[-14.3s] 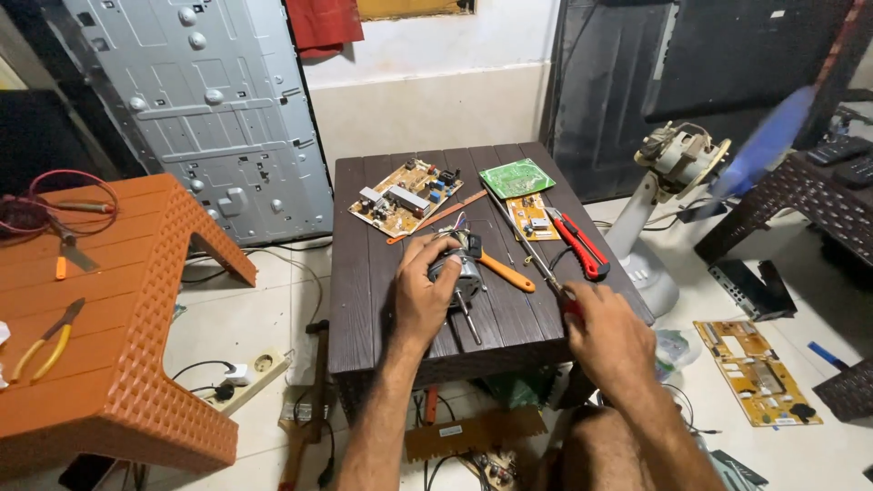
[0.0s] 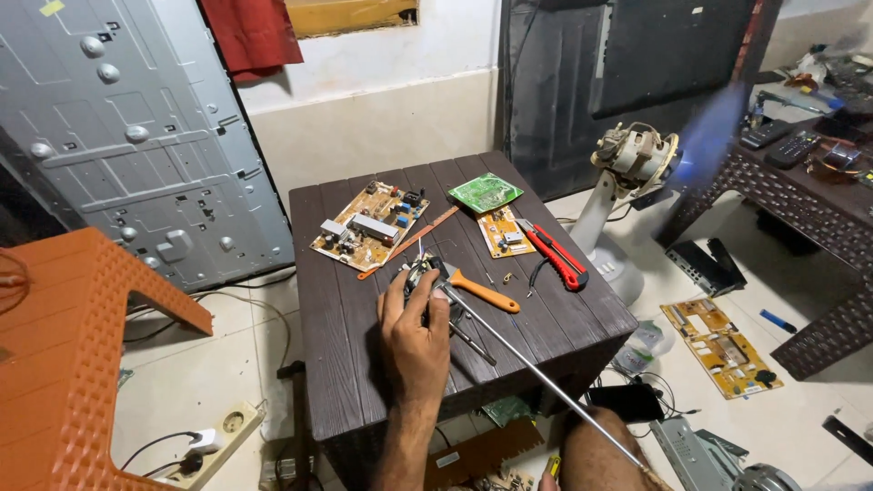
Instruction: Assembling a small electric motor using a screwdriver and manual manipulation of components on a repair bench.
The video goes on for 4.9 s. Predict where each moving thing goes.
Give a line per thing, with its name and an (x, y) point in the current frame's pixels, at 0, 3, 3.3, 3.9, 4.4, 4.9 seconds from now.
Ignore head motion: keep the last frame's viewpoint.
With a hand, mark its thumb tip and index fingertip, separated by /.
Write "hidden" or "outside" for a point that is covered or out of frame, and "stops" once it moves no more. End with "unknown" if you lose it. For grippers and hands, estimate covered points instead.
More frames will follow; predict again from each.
long screwdriver with red and black handle: hidden hidden hidden hidden (608, 354) (526, 301)
left hand: (436, 293)/(436, 273) (442, 298)/(441, 278) (441, 297)/(440, 275) (441, 297)/(439, 274) (467, 307)/(424, 262) (454, 312)/(424, 271)

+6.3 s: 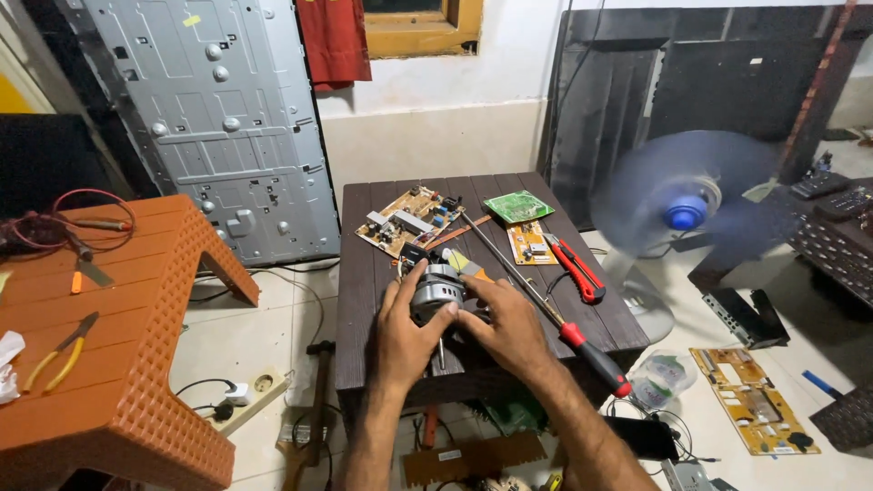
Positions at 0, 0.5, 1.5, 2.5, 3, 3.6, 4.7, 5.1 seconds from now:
left hand: (454, 311)/(426, 262) (450, 305)/(417, 268) (445, 300)/(417, 262) (439, 298)/(418, 265) (434, 300)/(420, 271) stops
right hand: (457, 316)/(464, 280) (515, 284)/(516, 283) (437, 293)/(439, 287) (476, 277)/(476, 275) (497, 311)/(490, 308) (436, 269)/(431, 262) (430, 269)/(427, 270) (446, 297)/(443, 275)

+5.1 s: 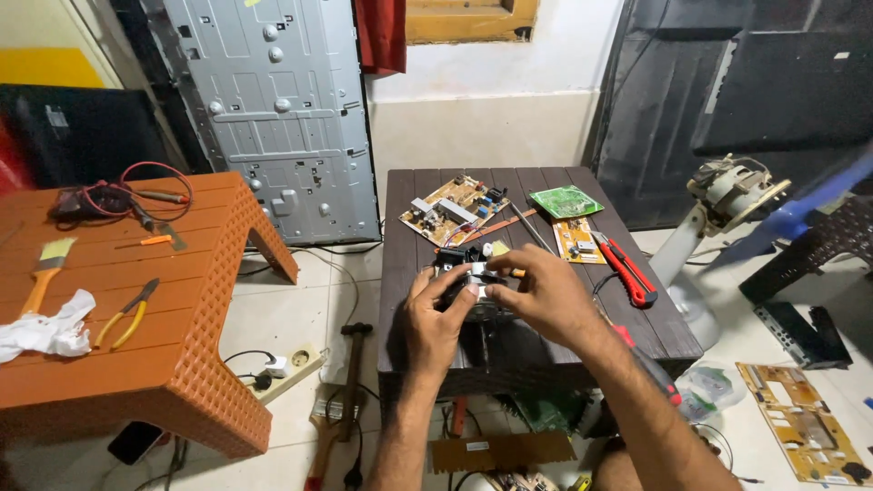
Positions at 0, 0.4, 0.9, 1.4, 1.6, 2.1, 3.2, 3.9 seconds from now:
small silver electric motor: (482, 291) (477, 290) (475, 290) (493, 286) (500, 288) (515, 286) (509, 288) (516, 282)
left hand: (473, 291)/(465, 267) (475, 290)/(471, 267) (460, 284)/(471, 264) (472, 286)/(481, 263) (482, 283)/(491, 261) (494, 284)/(502, 258) (496, 280)/(504, 268) (501, 281)/(506, 263)
right hand: (489, 290)/(487, 267) (496, 311)/(487, 267) (501, 302)/(485, 267) (515, 295)/(493, 269) (527, 294)/(505, 267) (545, 308)/(539, 269) (521, 289)/(514, 261) (555, 301)/(558, 266)

